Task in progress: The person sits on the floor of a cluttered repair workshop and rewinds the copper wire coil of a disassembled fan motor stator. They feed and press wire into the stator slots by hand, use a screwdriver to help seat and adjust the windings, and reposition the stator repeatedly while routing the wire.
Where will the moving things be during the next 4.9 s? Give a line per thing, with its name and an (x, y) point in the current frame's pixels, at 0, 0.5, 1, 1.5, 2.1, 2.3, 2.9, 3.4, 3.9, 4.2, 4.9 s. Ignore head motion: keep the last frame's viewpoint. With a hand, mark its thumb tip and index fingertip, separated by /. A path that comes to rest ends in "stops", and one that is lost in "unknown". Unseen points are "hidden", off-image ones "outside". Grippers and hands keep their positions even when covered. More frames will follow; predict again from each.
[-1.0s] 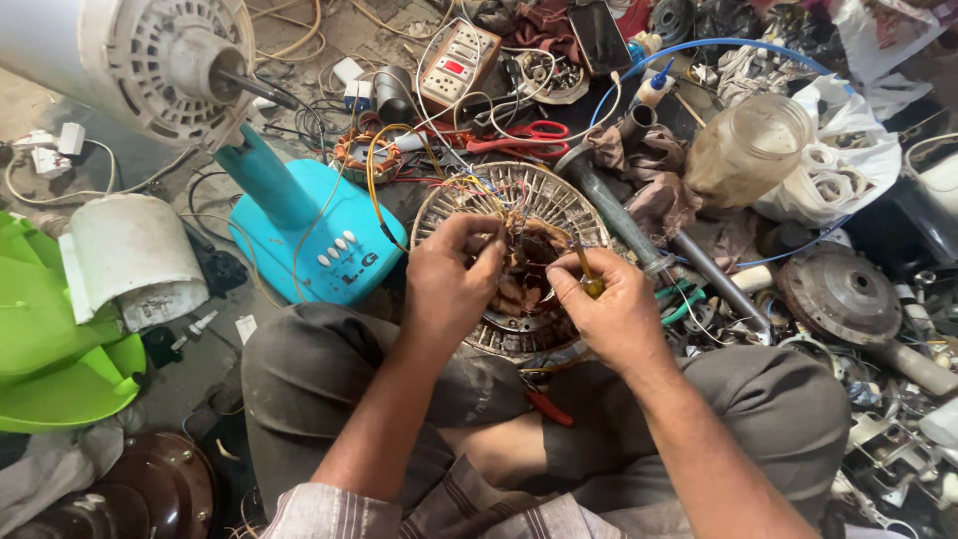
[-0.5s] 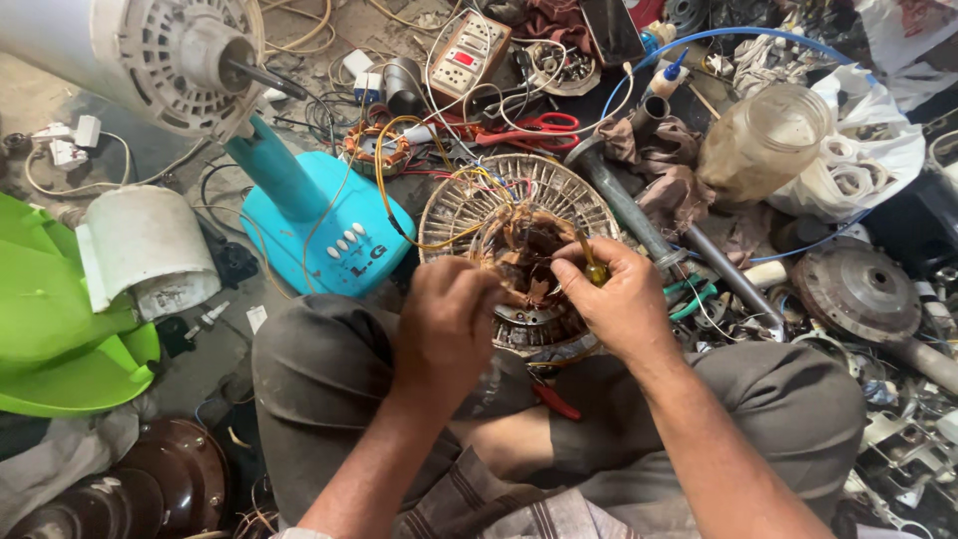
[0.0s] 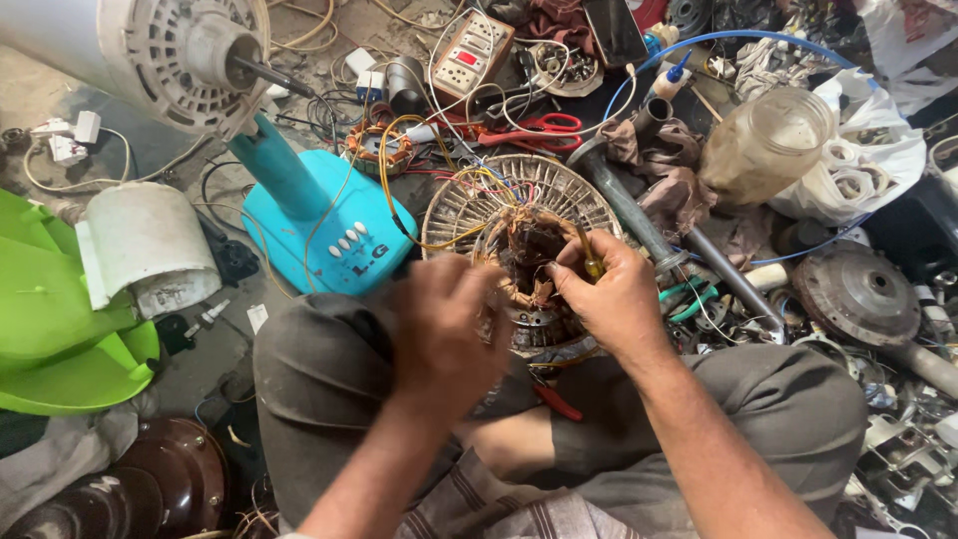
yellow-handled screwdriver: (590, 262) (594, 264) (587, 293) (671, 301) (616, 273) (625, 268) (645, 277) (651, 272) (643, 290) (650, 341) (657, 338)
left hand: (497, 293)/(493, 274) (541, 300)/(532, 295) (537, 288)/(534, 284) (549, 274)/(543, 272) (536, 246)/(541, 232) (565, 300)/(559, 284) (559, 311)/(561, 301) (565, 298)/(561, 291) (567, 302)/(572, 288) (455, 296)/(462, 268) (476, 291)/(470, 271)
right hand: (553, 268)/(565, 267) (557, 268)/(568, 262) (552, 293)/(551, 283) (632, 285)/(635, 272) (575, 265)/(571, 266) (584, 259)/(579, 262) (600, 272)/(600, 271) (624, 258)/(612, 248) (607, 284)/(606, 277) (611, 337)/(609, 327) (618, 329)/(614, 319)

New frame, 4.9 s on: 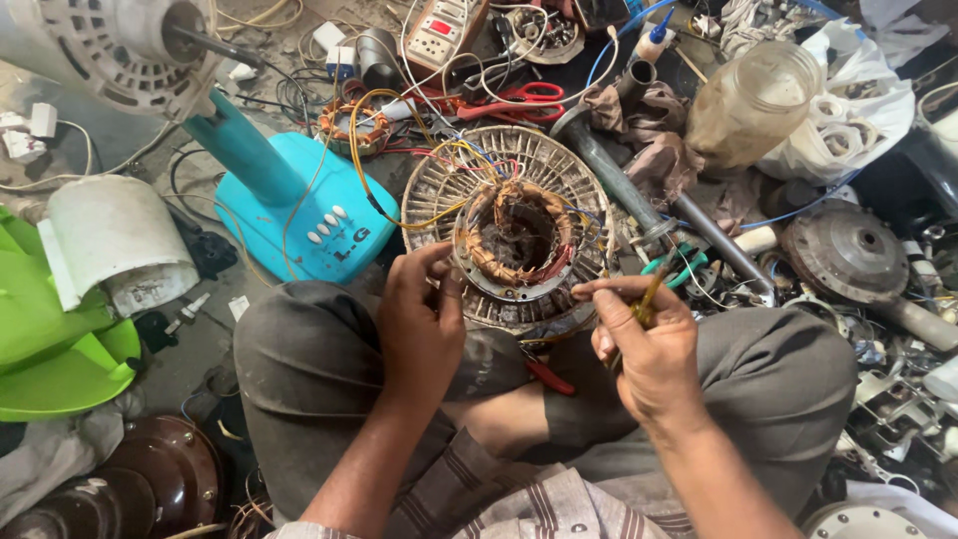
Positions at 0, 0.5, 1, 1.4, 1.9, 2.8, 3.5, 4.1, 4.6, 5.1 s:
yellow-handled screwdriver: (645, 305) (654, 280) (663, 263) (660, 276) (662, 264) (579, 209) (610, 228) (600, 210) (609, 226) (635, 194)
left hand: (459, 268)/(451, 246) (493, 271)/(486, 252) (499, 222)/(488, 194) (493, 217)/(495, 194) (482, 223)/(484, 200) (544, 191)/(527, 180) (425, 157)/(438, 163) (531, 196)/(515, 165) (478, 181)/(486, 179) (477, 181)/(483, 177)
right hand: (605, 299)/(601, 289) (616, 270)/(615, 262) (618, 253)/(621, 241) (621, 268)/(624, 255) (626, 251)/(628, 238) (541, 215)/(533, 206) (593, 202)/(586, 197) (578, 185)/(567, 181) (597, 191)/(589, 188) (629, 152)/(620, 151)

